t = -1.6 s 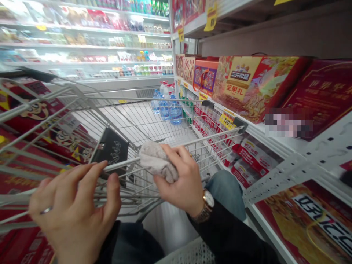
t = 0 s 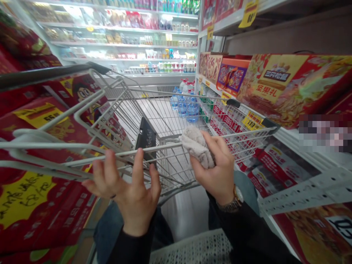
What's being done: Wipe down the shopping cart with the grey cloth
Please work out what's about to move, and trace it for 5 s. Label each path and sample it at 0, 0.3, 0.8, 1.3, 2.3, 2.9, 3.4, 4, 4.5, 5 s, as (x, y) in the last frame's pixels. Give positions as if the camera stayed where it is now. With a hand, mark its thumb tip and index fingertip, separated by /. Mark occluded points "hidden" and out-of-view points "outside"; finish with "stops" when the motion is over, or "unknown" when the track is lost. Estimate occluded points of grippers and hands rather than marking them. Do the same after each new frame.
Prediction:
grey cloth: (196, 146) (137, 169) (141, 170) (159, 165) (174, 164) (171, 166) (173, 166) (198, 164) (213, 159) (224, 158)
left hand: (153, 167)/(142, 151) (139, 174)/(118, 164) (145, 172)/(118, 166) (151, 170)/(138, 164) (134, 176)/(104, 171) (132, 177)/(104, 173) (133, 176)/(105, 172) (159, 175)/(148, 165) (183, 168)/(186, 153) (176, 169)/(178, 153)
right hand: (196, 156)/(200, 131) (143, 184)/(137, 152) (151, 179)/(143, 155) (165, 175)/(158, 153) (182, 176)/(176, 154) (180, 177)/(172, 154) (182, 178)/(174, 155) (205, 174)/(201, 154) (215, 169)/(215, 149) (229, 167)/(229, 148)

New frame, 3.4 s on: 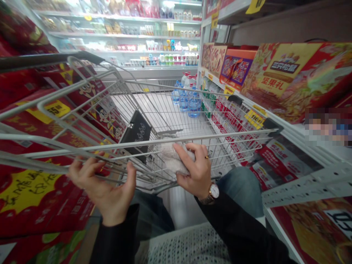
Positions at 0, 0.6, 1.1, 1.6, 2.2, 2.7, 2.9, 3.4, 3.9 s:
grey cloth: (174, 158) (200, 157) (214, 152) (225, 151) (214, 153) (225, 153) (224, 152) (213, 154) (241, 150)
left hand: (134, 168)/(108, 162) (161, 167)/(150, 156) (184, 161)/(187, 146) (177, 161)/(179, 146) (170, 161)/(168, 144) (169, 161)/(167, 145) (170, 161)/(168, 143) (202, 159)/(202, 141) (198, 157)/(198, 141)
right hand: (183, 170)/(176, 147) (206, 167)/(203, 146) (216, 162)/(216, 142) (230, 161)/(231, 142) (219, 164)/(217, 143) (228, 162)/(228, 143) (227, 162)/(229, 143) (218, 164)/(215, 145) (242, 158)/(244, 141)

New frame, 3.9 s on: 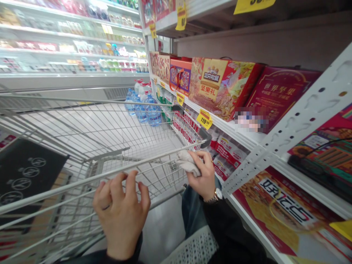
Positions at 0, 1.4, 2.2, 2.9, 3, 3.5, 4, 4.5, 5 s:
grey cloth: (188, 162) (193, 161) (200, 157) (206, 156) (205, 155) (205, 157) (196, 159) (202, 160) (206, 157)
right hand: (191, 170)/(188, 153) (196, 168)/(194, 151) (204, 163)/(204, 148) (208, 161)/(208, 147) (209, 160)/(210, 147) (207, 163)/(206, 149) (200, 165)/(197, 149) (205, 166)/(203, 151) (210, 163)/(211, 149)

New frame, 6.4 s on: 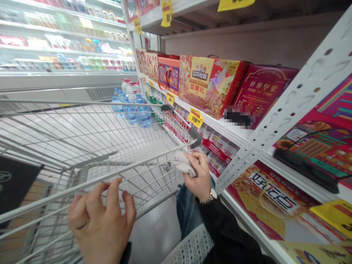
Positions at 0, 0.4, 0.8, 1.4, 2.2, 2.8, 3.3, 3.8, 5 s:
grey cloth: (184, 163) (194, 158) (182, 164) (186, 161) (160, 173) (156, 176) (164, 168) (163, 165) (134, 181)
left hand: (129, 197)/(118, 177) (127, 198)/(120, 179) (127, 197)/(120, 178) (126, 199)/(119, 178) (114, 207)/(96, 190) (125, 203)/(113, 183) (121, 208)/(103, 193) (135, 203)/(134, 197) (106, 221)/(99, 213)
right hand: (187, 169)/(184, 154) (195, 164)/(194, 150) (184, 171)/(183, 154) (189, 168)/(184, 151) (170, 182)/(158, 164) (167, 184)/(154, 166) (172, 176)/(163, 158) (170, 173)/(161, 155) (149, 190)/(132, 170)

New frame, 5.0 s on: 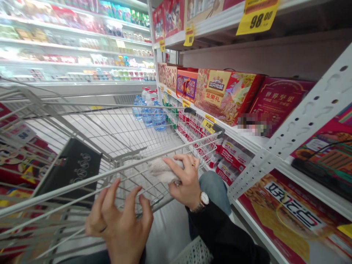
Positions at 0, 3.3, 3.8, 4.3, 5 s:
grey cloth: (164, 169) (105, 193) (113, 193) (124, 188) (101, 207)
right hand: (174, 179)/(164, 159) (122, 202)/(104, 180) (123, 203)/(112, 179) (130, 200)/(120, 176) (120, 214)/(101, 192)

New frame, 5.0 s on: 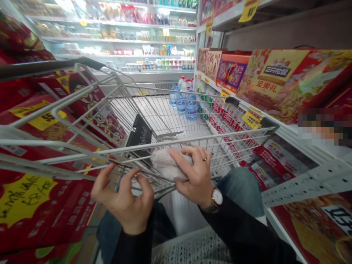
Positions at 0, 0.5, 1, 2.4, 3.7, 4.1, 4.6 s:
grey cloth: (168, 164) (163, 164) (156, 163) (164, 172) (154, 167) (164, 173) (169, 174)
left hand: (143, 179)/(141, 171) (143, 179)/(138, 172) (145, 175)/(135, 170) (152, 174)/(130, 168) (134, 176)/(130, 169) (138, 174)/(130, 169) (141, 173)/(131, 168)
right hand: (178, 173)/(169, 152) (171, 171)/(165, 151) (162, 171)/(155, 151) (174, 177)/(163, 163) (165, 174)/(153, 159) (175, 179)/(163, 165) (180, 180)/(168, 166)

